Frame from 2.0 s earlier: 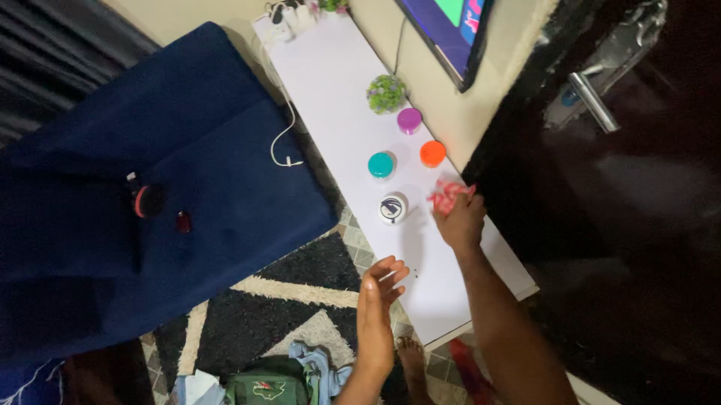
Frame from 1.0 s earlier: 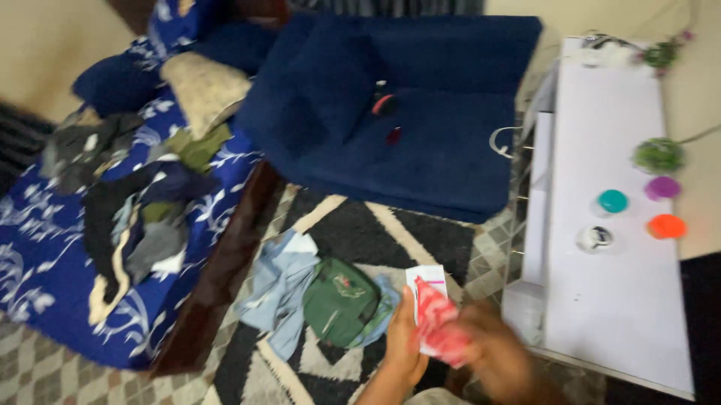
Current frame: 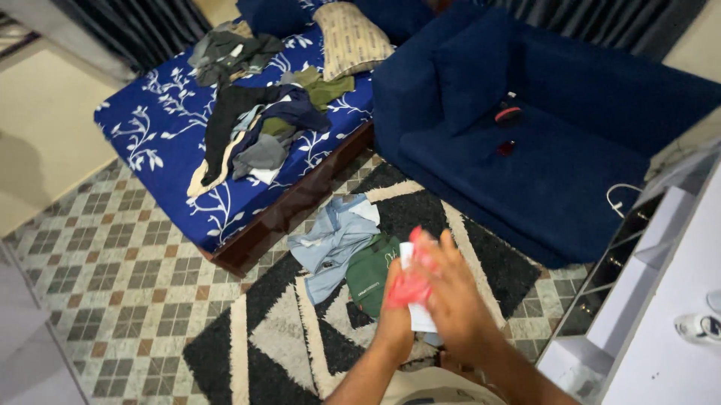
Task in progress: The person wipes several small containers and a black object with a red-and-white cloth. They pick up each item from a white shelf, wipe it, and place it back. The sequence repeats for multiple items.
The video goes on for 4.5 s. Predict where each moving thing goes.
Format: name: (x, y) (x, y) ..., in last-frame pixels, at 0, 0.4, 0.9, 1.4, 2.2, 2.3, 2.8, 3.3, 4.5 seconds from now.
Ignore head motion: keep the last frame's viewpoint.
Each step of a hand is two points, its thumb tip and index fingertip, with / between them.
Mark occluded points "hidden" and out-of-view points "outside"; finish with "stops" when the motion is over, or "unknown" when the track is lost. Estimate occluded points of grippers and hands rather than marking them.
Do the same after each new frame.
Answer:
red-and-white zigzag cloth: (410, 277) (437, 295) (486, 252) (471, 248) (478, 229) (472, 240) (396, 324) (217, 357) outside
white box with pink stripe: (417, 290) (429, 261) (504, 281) (512, 297) (511, 277) (498, 281) (387, 282) (210, 373) outside
left hand: (407, 275)/(419, 261) (395, 263)/(428, 250) (507, 286)/(481, 261) (476, 262)/(457, 243) (477, 267)/(487, 262) (468, 270)/(464, 245) (367, 293)/(406, 276) (194, 374)/(228, 337) outside/(7, 272)
right hand: (428, 288)/(418, 254) (441, 335)/(444, 277) (490, 242)/(467, 248) (488, 248)/(469, 243) (494, 234)/(475, 217) (495, 258)/(478, 223) (416, 332)/(391, 330) (238, 366)/(215, 360) outside

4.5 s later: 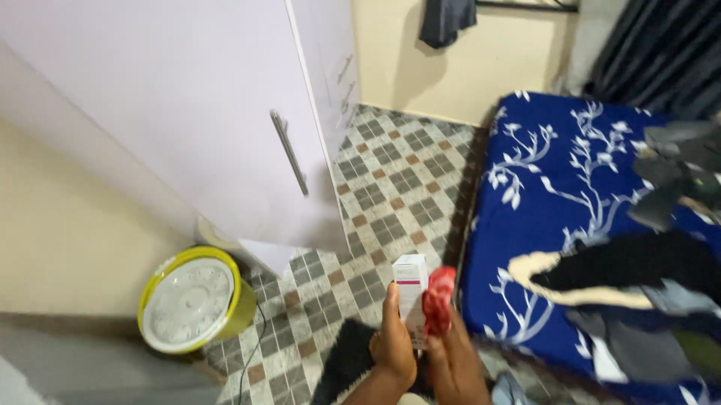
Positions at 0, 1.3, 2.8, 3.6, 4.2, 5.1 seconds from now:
red-and-white zigzag cloth: (438, 299) (344, 67) (332, 79) (458, 256) outside outside
white box with pink stripe: (411, 295) (283, 45) outside hidden hidden hidden
left hand: (387, 294)/(409, 296) (297, 64)/(273, 72) (348, 88)/(322, 100) (526, 281)/(512, 274) outside outside
right hand: (435, 336)/(444, 301) (358, 59)/(344, 67) (322, 62)/(314, 83) (403, 261)/(399, 283) outside outside

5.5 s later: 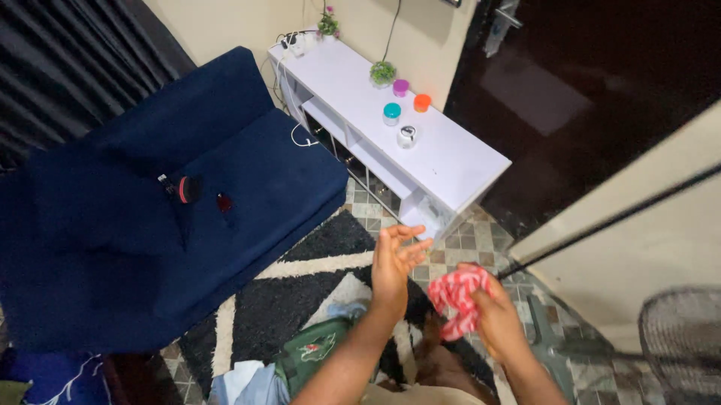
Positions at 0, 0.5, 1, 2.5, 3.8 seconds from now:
red-and-white zigzag cloth: (457, 297) (430, 144) (403, 137) (335, 335) (356, 291)
white jar with black-patterned lid: (407, 136) (407, 136) hidden (367, 349) (350, 304)
left hand: (381, 232)/(408, 232) (391, 104)/(406, 107) (373, 104)/(385, 106) (324, 380)/(326, 348) (380, 294)/(353, 292)
right hand: (472, 291)/(461, 269) (435, 125)/(422, 135) (402, 152)/(396, 136) (342, 328)/(320, 327) (364, 278)/(340, 289)

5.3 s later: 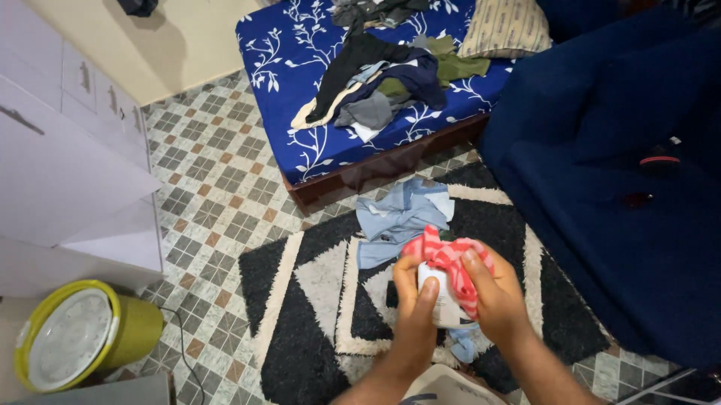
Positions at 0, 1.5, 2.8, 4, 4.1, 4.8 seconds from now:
red-and-white zigzag cloth: (451, 263) (386, 291) (266, 175) (127, 77) (112, 70) (58, 60)
white jar with black-patterned lid: (439, 296) (351, 301) (196, 175) (22, 40) (13, 33) outside
left hand: (429, 281)/(424, 256) (344, 283)/(374, 261) (257, 200)/(199, 177) (70, 62)/(52, 70) (63, 54)/(43, 62) outside
right hand: (470, 256)/(450, 252) (395, 318)/(390, 266) (275, 190)/(258, 194) (125, 101)/(124, 100) (110, 90)/(108, 91) (48, 53)/(44, 63)

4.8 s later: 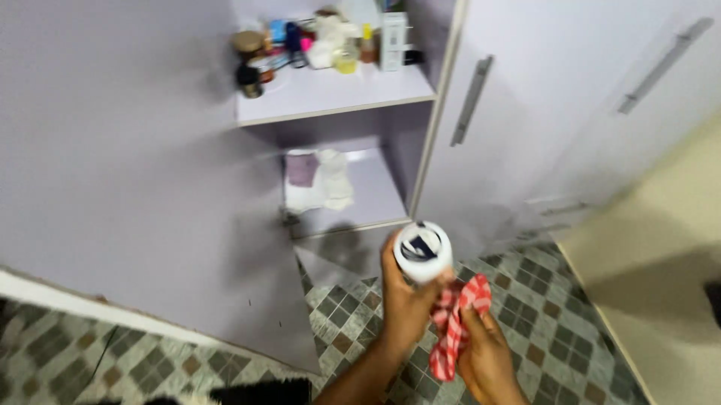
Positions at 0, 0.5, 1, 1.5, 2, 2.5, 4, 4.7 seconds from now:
red-and-white zigzag cloth: (457, 322) (399, 241) (396, 196) (410, 186) (382, 332) outside outside hidden
white jar with black-patterned lid: (422, 252) (297, 88) (285, 54) (310, 46) hidden hidden hidden hidden
left hand: (446, 274)/(401, 231) (321, 102)/(269, 87) (300, 72)/(255, 61) (366, 212)/(353, 191) outside/(354, 399) outside unknown
right hand: (469, 310)/(453, 299) (424, 231)/(403, 219) (414, 177)/(384, 179) (429, 173)/(398, 173) (384, 298)/(361, 317) outside outside unknown

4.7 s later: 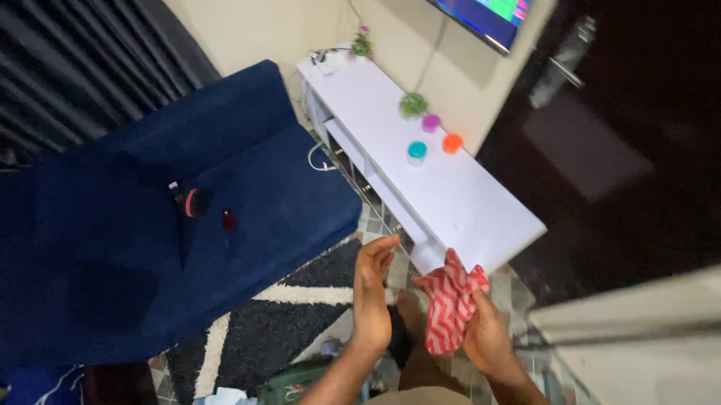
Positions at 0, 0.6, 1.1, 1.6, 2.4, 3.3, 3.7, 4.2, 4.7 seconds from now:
red-and-white zigzag cloth: (451, 300) (421, 144) (408, 178) (358, 227) outside outside outside outside outside
jar with teal lid: (417, 153) (413, 160) (393, 201) (363, 263) outside outside outside outside outside
left hand: (362, 272)/(388, 241) (392, 83)/(403, 88) (352, 130)/(366, 133) (336, 239)/(338, 233) outside outside outside outside outside
right hand: (476, 286)/(453, 273) (417, 155)/(419, 158) (406, 183)/(408, 166) (366, 216)/(352, 213) outside outside outside outside outside

